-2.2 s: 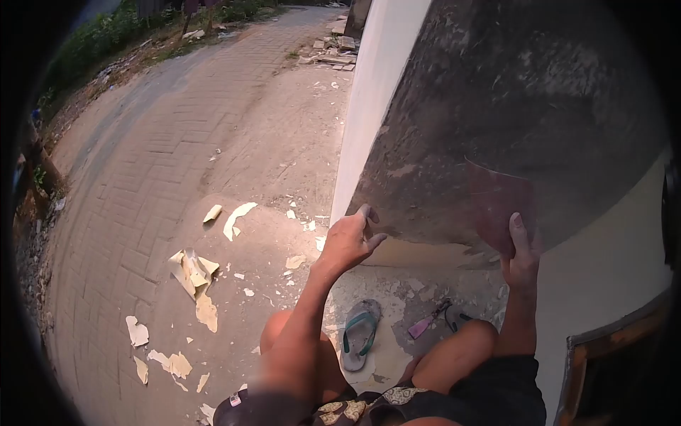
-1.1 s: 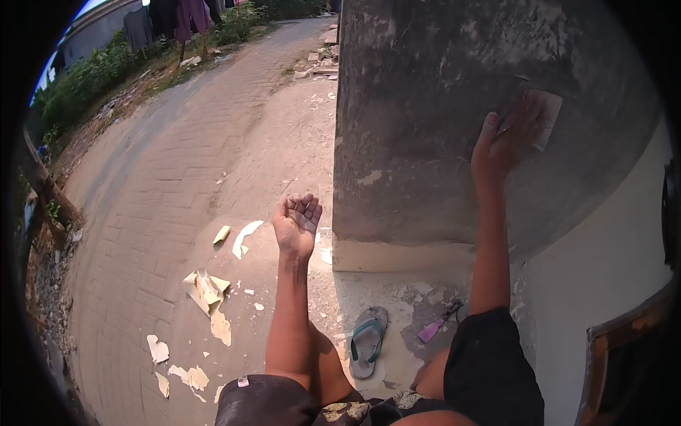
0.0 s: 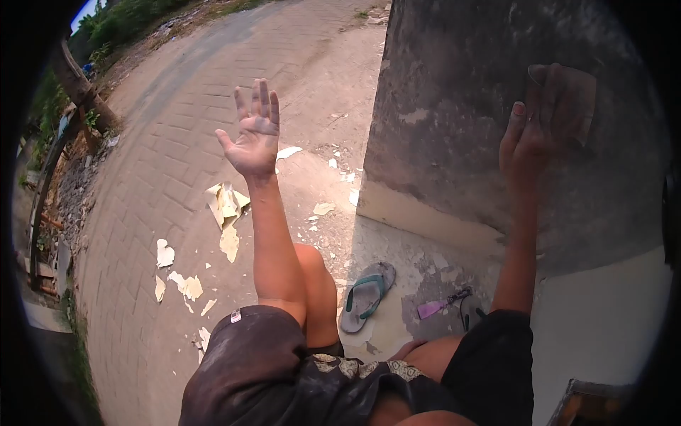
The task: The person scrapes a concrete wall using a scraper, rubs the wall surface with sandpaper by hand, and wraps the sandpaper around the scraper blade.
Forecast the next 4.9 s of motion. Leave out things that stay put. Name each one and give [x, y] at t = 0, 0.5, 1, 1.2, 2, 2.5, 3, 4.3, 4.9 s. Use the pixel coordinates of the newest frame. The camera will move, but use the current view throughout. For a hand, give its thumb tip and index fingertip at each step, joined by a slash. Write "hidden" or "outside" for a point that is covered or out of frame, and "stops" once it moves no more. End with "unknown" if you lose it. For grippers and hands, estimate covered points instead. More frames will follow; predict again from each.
reddish-brown sandpaper sheet: [562, 104] [427, 142] [379, 179] [388, 191] [601, 152] [593, 141] [593, 141] [587, 129] [592, 132]
left hand: [217, 129]/[237, 89] [214, 129]/[233, 93] [234, 125]/[259, 97] [236, 125]/[257, 106] [298, 121]/[310, 116] [314, 122]/[325, 117] [316, 122]/[327, 117] [319, 122]/[327, 120] [325, 126]/[332, 128]
right hand: [509, 107]/[521, 73] [410, 155]/[401, 129] [375, 195]/[362, 175] [384, 219]/[368, 201] [560, 126]/[594, 113] [557, 123]/[590, 111] stops

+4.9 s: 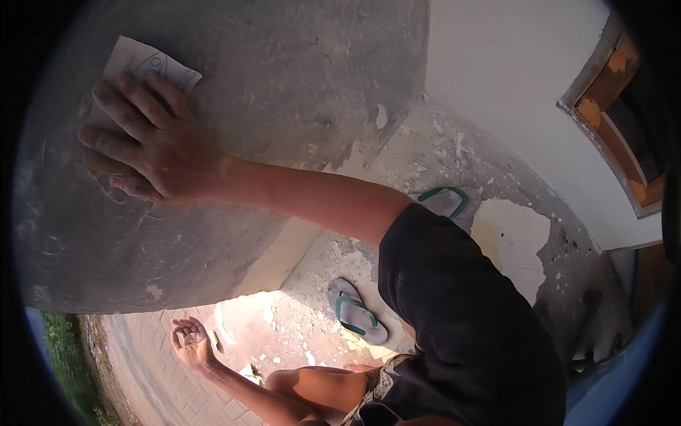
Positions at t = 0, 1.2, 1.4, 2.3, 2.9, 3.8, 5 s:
reddish-brown sandpaper sheet: [136, 104] [223, 261] [181, 204] [215, 274] [196, 298] [325, 280] [527, 168]
left hand: [173, 330]/[174, 326] [166, 331]/[171, 303] [167, 333]/[172, 306] [172, 322]/[175, 297] [171, 333]/[173, 302] [182, 326]/[187, 325] [177, 342]/[180, 334]
right hand: [119, 185]/[98, 139] [239, 284]/[203, 260] [210, 268]/[169, 239] [231, 295]/[195, 277] [213, 309]/[177, 298] [312, 293]/[312, 286] [528, 143]/[532, 146]

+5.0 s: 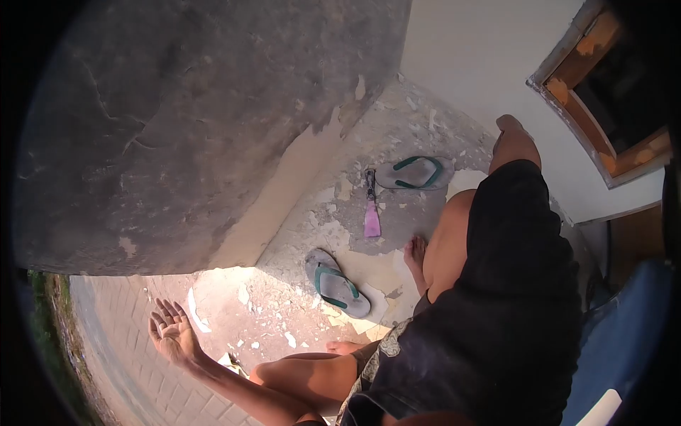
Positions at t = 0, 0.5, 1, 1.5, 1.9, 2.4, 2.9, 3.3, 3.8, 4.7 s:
reddish-brown sandpaper sheet: [498, 143] [480, 133] [476, 131] [469, 129] [459, 128] [428, 129] [418, 124] [415, 122] stops
left hand: [150, 319]/[153, 310] [153, 311]/[156, 301] [153, 307]/[156, 295] [153, 306]/[157, 294] [153, 307]/[157, 295] [156, 302]/[163, 304] stops
right hand: [499, 120]/[502, 123] [483, 114]/[486, 117] [477, 112]/[482, 115] [469, 110]/[472, 114] [459, 113]/[468, 114] [429, 110]/[432, 116] [417, 108]/[419, 107] [414, 106]/[416, 106] [416, 105]/[420, 110] [410, 104]/[413, 109]

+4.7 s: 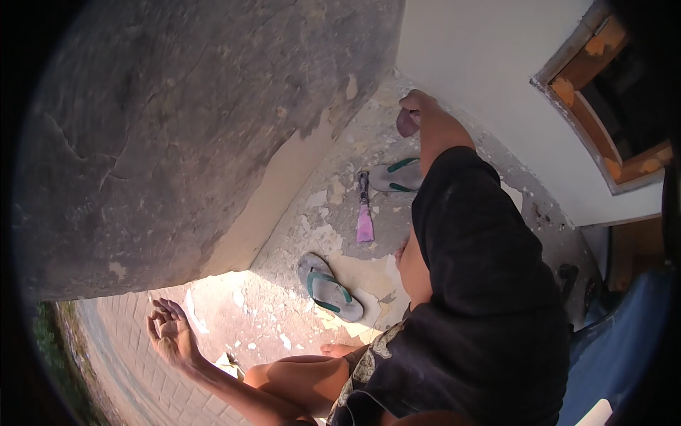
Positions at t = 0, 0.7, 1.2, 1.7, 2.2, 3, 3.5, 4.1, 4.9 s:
reddish-brown sandpaper sheet: [408, 121] [406, 121] [405, 120] [405, 120] [406, 119] [535, 123] [541, 128] [536, 128] [516, 123]
left hand: [151, 318]/[154, 315] [151, 318]/[154, 315] [151, 318]/[154, 315] [151, 318]/[154, 314] [152, 319]/[154, 315] [150, 335]/[150, 331] [151, 330]/[151, 321] [150, 332]/[152, 325] [149, 343]/[149, 334]
right hand: [405, 104]/[408, 108] [403, 105]/[408, 109] [403, 103]/[408, 108] [401, 103]/[406, 107] [403, 102]/[407, 102] [546, 104]/[561, 105] [552, 110]/[577, 103] [546, 110]/[559, 110] [530, 105]/[532, 111]

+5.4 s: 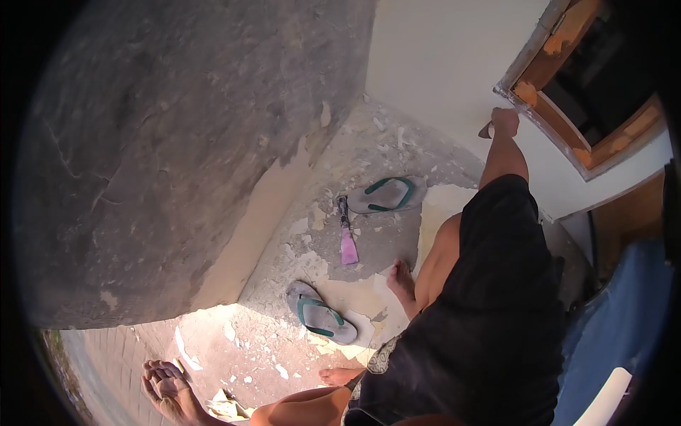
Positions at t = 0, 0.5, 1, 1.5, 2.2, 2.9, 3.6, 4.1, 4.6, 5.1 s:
reddish-brown sandpaper sheet: [487, 129] [487, 129] [487, 127] [462, 150] [364, 147] [352, 139] [364, 147] [368, 144] [363, 159] [287, 306]
left hand: [146, 376]/[146, 369] [146, 373]/[147, 366] [147, 372]/[148, 365] [147, 362]/[152, 365] [148, 341]/[152, 343] [146, 349]/[150, 350] [148, 349]/[152, 347] [149, 346]/[153, 344] [173, 320]/[179, 319] [285, 324]/[263, 301]
right hand: [497, 111]/[503, 115] [498, 111]/[503, 115] [500, 109]/[502, 115] [461, 128]/[466, 132] [357, 128]/[362, 131] [342, 120]/[345, 113] [355, 130]/[358, 127] [360, 126]/[365, 129] [349, 157]/[354, 155] [277, 288]/[281, 289]

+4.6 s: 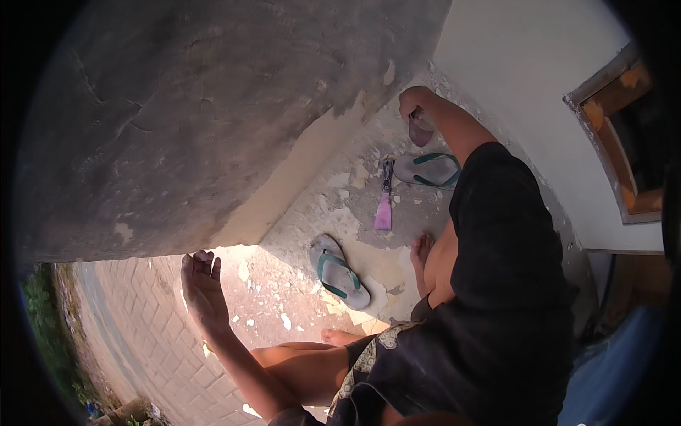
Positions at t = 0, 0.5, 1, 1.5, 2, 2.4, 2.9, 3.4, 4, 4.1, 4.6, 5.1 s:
reddish-brown sandpaper sheet: [420, 128] [311, 263] [277, 251] [276, 244] [269, 255] [271, 244] [242, 238] [250, 247] [250, 235] [252, 231] [256, 244] [230, 258]
pink scraper with dark handle: [385, 198] [385, 198] [378, 209] [383, 199] [335, 213] [323, 224] [333, 192] [341, 187] [341, 188] [341, 186] stops
left hand: [189, 259]/[196, 258] [305, 280]/[288, 252] [275, 260]/[271, 263] [270, 252]/[266, 239] [264, 263]/[261, 251] [266, 253]/[265, 243] [262, 255]/[258, 243] [261, 263]/[258, 251] [266, 246]/[265, 245] [268, 243]/[265, 237] [261, 254]/[259, 247] [239, 261]/[237, 270]
right hand: [406, 123]/[411, 121] [305, 242]/[309, 243] [386, 203]/[367, 199] [387, 193]/[375, 188] [351, 210]/[331, 204] [337, 217]/[318, 215] [340, 188]/[335, 183] [349, 185]/[346, 178] [346, 185]/[345, 177] [347, 184]/[346, 175] [349, 185]/[344, 171] [349, 183]/[346, 168]

